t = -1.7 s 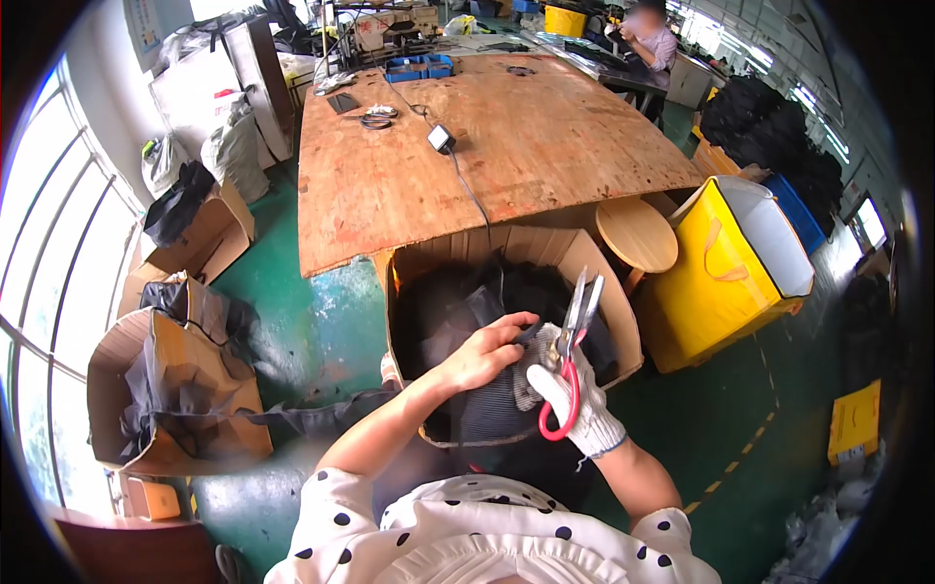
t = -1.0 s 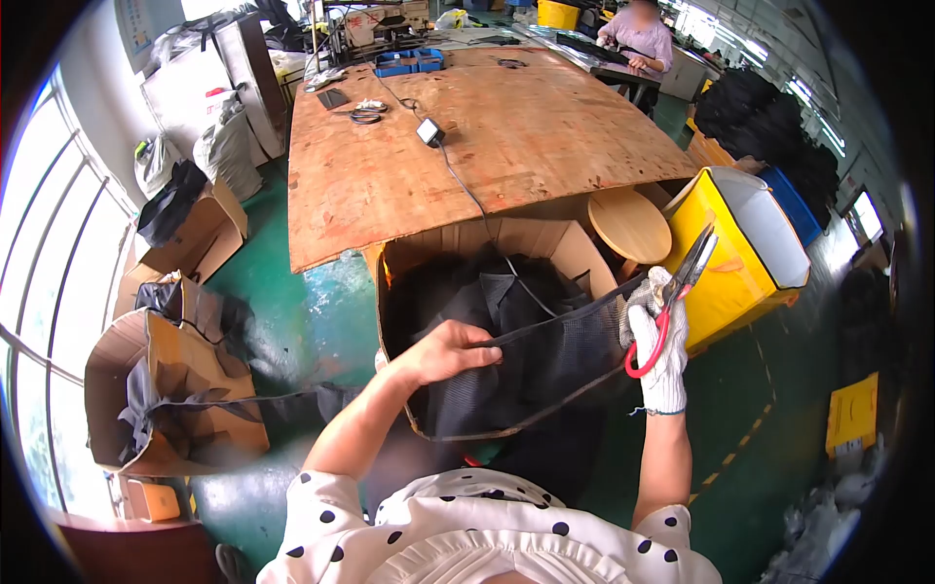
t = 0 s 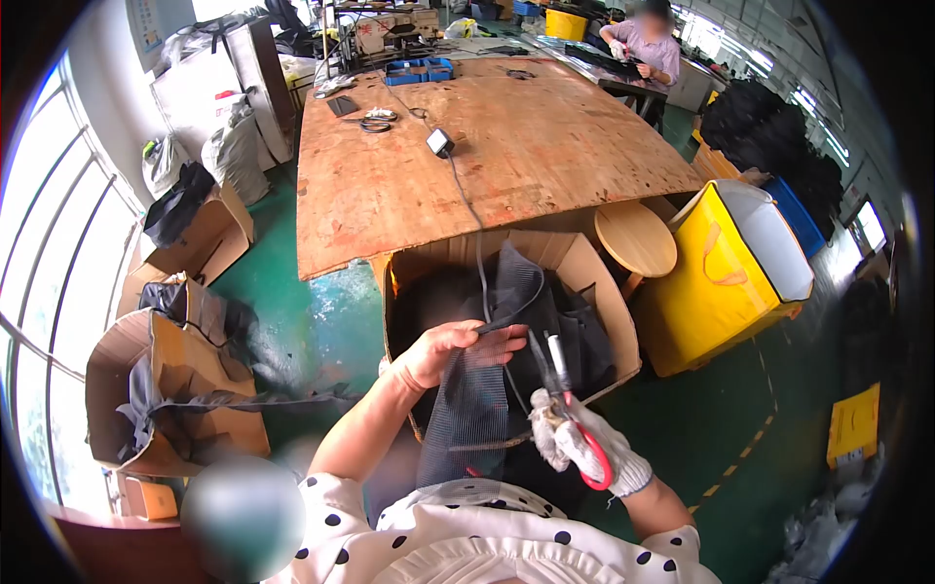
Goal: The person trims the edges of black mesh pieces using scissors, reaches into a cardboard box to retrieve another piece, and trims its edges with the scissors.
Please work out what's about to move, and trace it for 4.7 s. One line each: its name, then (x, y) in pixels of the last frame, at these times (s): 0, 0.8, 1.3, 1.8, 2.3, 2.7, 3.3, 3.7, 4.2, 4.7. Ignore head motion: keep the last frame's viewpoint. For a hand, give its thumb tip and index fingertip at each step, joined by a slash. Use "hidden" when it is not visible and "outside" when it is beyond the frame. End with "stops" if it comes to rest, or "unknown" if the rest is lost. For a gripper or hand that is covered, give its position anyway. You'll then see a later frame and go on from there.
red-handled scissors: (568, 404) (538, 373) (566, 352) (672, 308) (678, 338) (659, 334) (587, 348) (648, 335) (627, 344) (637, 324)
black mesh strip: (476, 387) (476, 398) (491, 397) (529, 377) (509, 387) (473, 396) (482, 407) (534, 395) (502, 411) (484, 397)
left hand: (473, 332)/(505, 333) (481, 348)/(509, 348) (520, 356)/(531, 323) (506, 372)/(496, 354) (528, 313)/(537, 300) (458, 352)/(482, 352) (489, 370)/(496, 381) (510, 401)/(501, 379) (463, 409)/(486, 395) (449, 371)/(481, 369)
right hand: (559, 394)/(547, 410) (536, 377)/(517, 398) (529, 371)/(545, 335) (642, 315)/(656, 284) (641, 333)/(661, 313) (643, 323)/(641, 322) (571, 360)/(557, 330) (633, 328)/(628, 321) (608, 344)/(610, 329) (608, 324)/(610, 306)

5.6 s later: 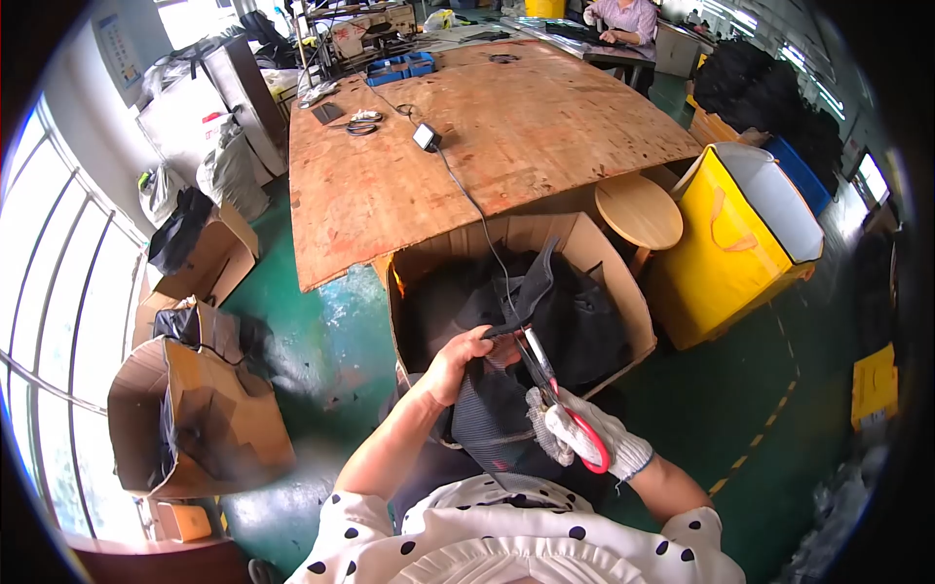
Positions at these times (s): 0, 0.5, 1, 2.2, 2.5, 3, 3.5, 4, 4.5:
red-handled scissors: (552, 394) (548, 374) (584, 339) (667, 305) (684, 311) (632, 319) (596, 324) (652, 298) (642, 305)
black mesh strip: (494, 397) (494, 401) (506, 388) (530, 380) (397, 327) (439, 390) (494, 396) (518, 386) (471, 395)
left hand: (488, 344)/(513, 333) (499, 349)/(522, 341) (510, 332)/(529, 302) (494, 357)/(502, 344) (414, 304)/(430, 351) (461, 358)/(461, 383) (474, 380)/(473, 388) (488, 371)/(487, 384) (466, 353)/(498, 352)
right hand: (552, 398)/(532, 413) (545, 387)/(530, 394) (563, 343)/(560, 328) (639, 310)/(643, 289) (648, 311)/(657, 300) (620, 297)/(621, 306) (588, 308)/(577, 308) (617, 314)/(636, 267) (639, 290)/(630, 271)

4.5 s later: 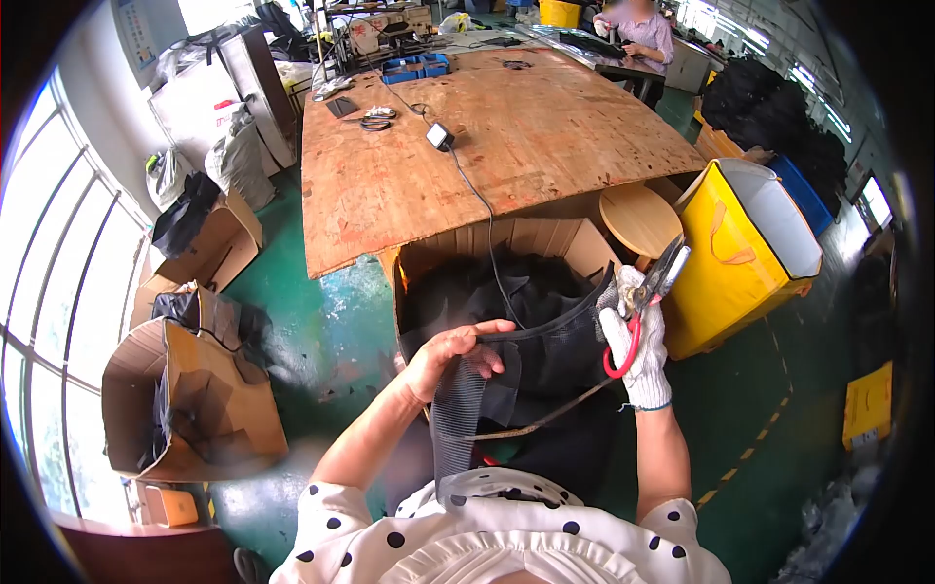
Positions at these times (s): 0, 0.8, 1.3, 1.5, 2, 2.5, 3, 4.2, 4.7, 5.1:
red-handled scissors: (641, 305) (563, 398) (543, 378) (541, 370) (569, 337) (626, 307) (654, 302) (571, 389) (536, 376) (533, 361)
black mesh strip: (475, 383) (469, 380) (471, 387) (473, 388) (490, 380) (532, 371) (528, 365) (469, 383) stops
left hand: (473, 340)/(503, 342) (470, 318)/(504, 316) (482, 327)/(501, 337) (487, 330)/(500, 340) (498, 306)/(514, 314) (500, 349)/(505, 337) (469, 343)/(473, 335) (462, 328)/(497, 320) (473, 336)/(488, 351) (476, 334)/(489, 348)
right hand: (639, 290)/(631, 272) (559, 380)/(550, 396) (541, 377)/(521, 396) (542, 371)/(519, 387) (561, 340)/(548, 350) (610, 309)/(613, 281) (626, 312)/(635, 277) (568, 371)/(561, 382) (533, 375)/(517, 394) (533, 369)/(516, 385)

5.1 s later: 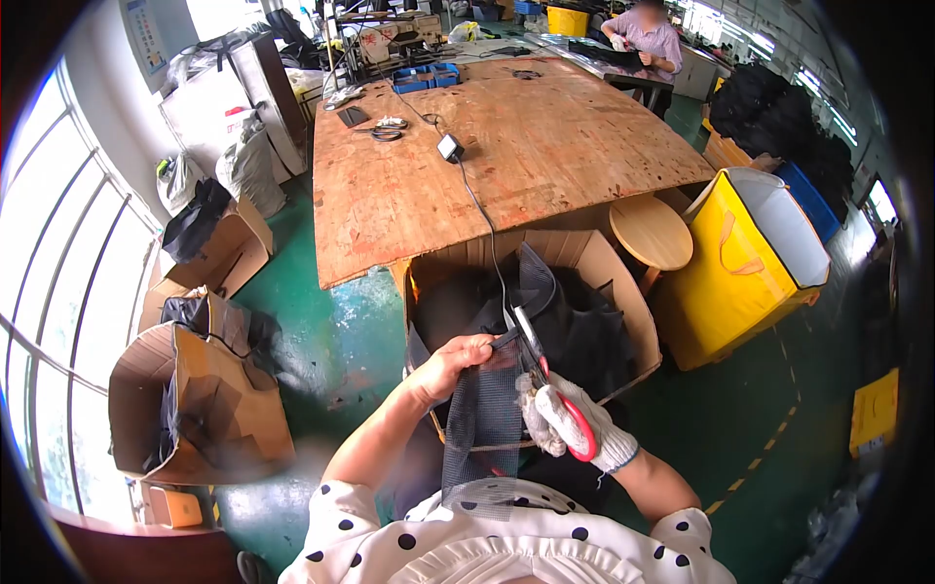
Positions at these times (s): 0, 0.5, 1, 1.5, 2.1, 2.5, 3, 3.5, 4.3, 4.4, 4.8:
red-handled scissors: (544, 375) (578, 338) (640, 315) (658, 306) (667, 307) (679, 386) (558, 395) (550, 374) (610, 334) (633, 319) (668, 304)
black mesh strip: (484, 401) (509, 385) (541, 378) (520, 379) (498, 394) (493, 400) (487, 397) (492, 399) (525, 394) (539, 388) (530, 387)
left hand: (487, 348)/(500, 361) (511, 324)/(522, 304) (480, 367)/(492, 329) (464, 349)/(466, 356) (476, 340)/(500, 351) (474, 326)/(499, 326) (481, 334)/(502, 333) (495, 342)/(514, 337) (537, 355)/(542, 358) (528, 374)/(524, 369) (502, 374)/(496, 372)
right hand: (544, 383)/(526, 398) (548, 355)/(557, 334) (608, 324)/(615, 305) (634, 311)/(642, 301) (637, 312)/(649, 291) (673, 353)/(665, 345) (555, 393)/(542, 412) (551, 376)/(538, 393) (609, 313)/(606, 313) (642, 297)/(628, 294) (651, 295)/(651, 282)

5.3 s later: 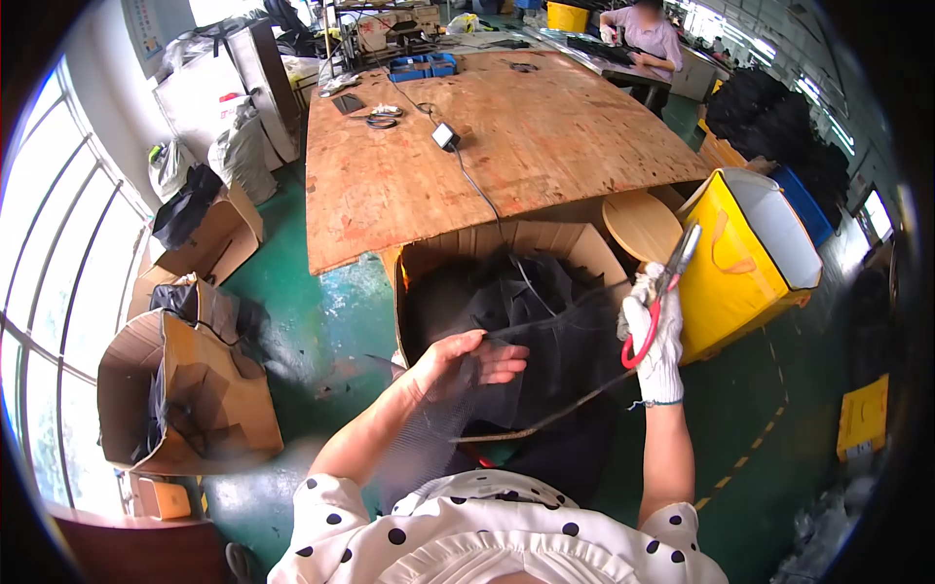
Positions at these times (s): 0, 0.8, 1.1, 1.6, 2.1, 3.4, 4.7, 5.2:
red-handled scissors: (659, 295) (554, 389) (547, 371) (555, 353) (605, 325) (657, 304) (582, 393) (589, 372)
black mesh strip: (497, 377) (472, 385) (475, 388) (486, 384) (532, 377) (528, 377) (464, 387) (473, 385)
left hand: (475, 329)/(509, 341) (471, 318)/(482, 329) (485, 330)/(492, 338) (495, 318)/(510, 319) (522, 349)/(522, 342) (484, 363)/(484, 363) (467, 319)/(488, 325) (475, 317)/(495, 322)
right hand: (636, 291)/(646, 272) (549, 389)/(537, 404) (546, 380)/(532, 391) (555, 354)/(538, 369) (598, 307)/(598, 311) (633, 300)/(639, 277) (574, 374)/(577, 386) (585, 353)/(572, 357)

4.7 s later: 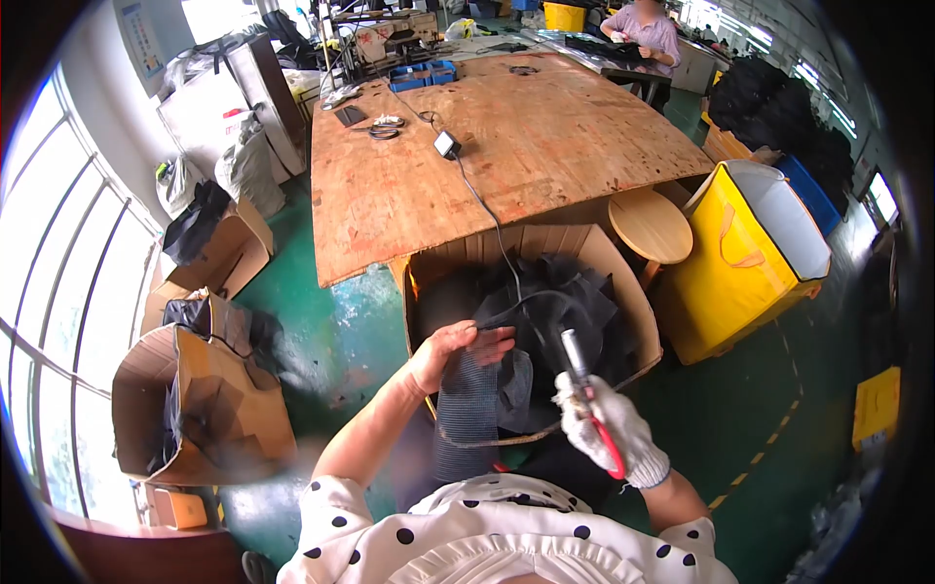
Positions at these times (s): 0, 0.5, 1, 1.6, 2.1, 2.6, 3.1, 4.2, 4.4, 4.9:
red-handled scissors: (587, 397) (593, 377) (553, 379) (547, 364) (573, 335) (617, 311) (609, 310) (581, 336) (574, 333) (584, 385)
black mesh strip: (470, 394) (480, 391) (485, 390) (489, 397) (499, 384) (541, 376) (515, 397) (496, 398) (497, 399) (460, 376)
left hand: (471, 327)/(493, 332) (479, 325)/(500, 329) (479, 320)/(501, 319) (498, 331)/(519, 330) (502, 310)/(520, 307) (507, 358)/(527, 331) (492, 390)/(523, 377) (513, 362)/(514, 349) (515, 366)/(518, 362) (487, 338)/(488, 352)
right hand: (579, 378)/(582, 391) (589, 358)/(575, 362) (552, 379)/(545, 394) (537, 378)/(535, 388) (572, 326)/(557, 344) (588, 324)/(596, 306) (579, 329)/(584, 299) (541, 353)/(549, 322) (544, 347)/(545, 326) (573, 369)/(564, 383)

